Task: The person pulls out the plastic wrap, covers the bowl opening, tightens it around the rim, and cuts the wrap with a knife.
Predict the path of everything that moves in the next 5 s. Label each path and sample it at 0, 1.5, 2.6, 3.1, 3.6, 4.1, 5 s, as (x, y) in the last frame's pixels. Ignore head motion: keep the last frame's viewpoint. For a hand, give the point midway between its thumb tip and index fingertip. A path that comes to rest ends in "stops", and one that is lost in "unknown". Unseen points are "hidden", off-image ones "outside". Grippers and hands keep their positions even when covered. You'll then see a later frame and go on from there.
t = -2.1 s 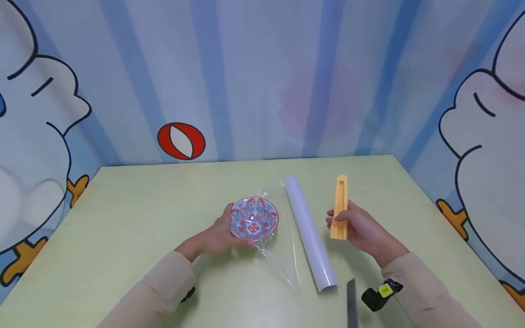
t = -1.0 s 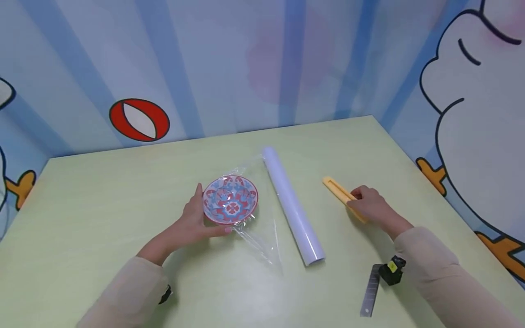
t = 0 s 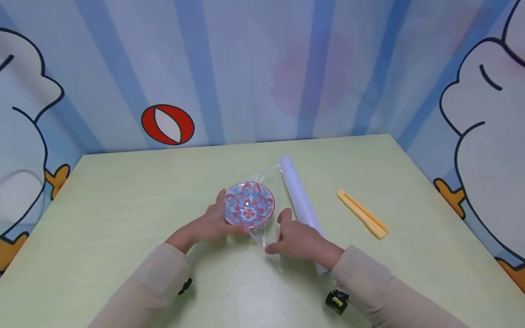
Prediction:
clear plastic wrap sheet: (269, 223) (266, 200) (263, 197) (257, 205) (257, 208) stops
right hand: (271, 231) (270, 209) (278, 181) (264, 187) (269, 193) (269, 201) (270, 213)

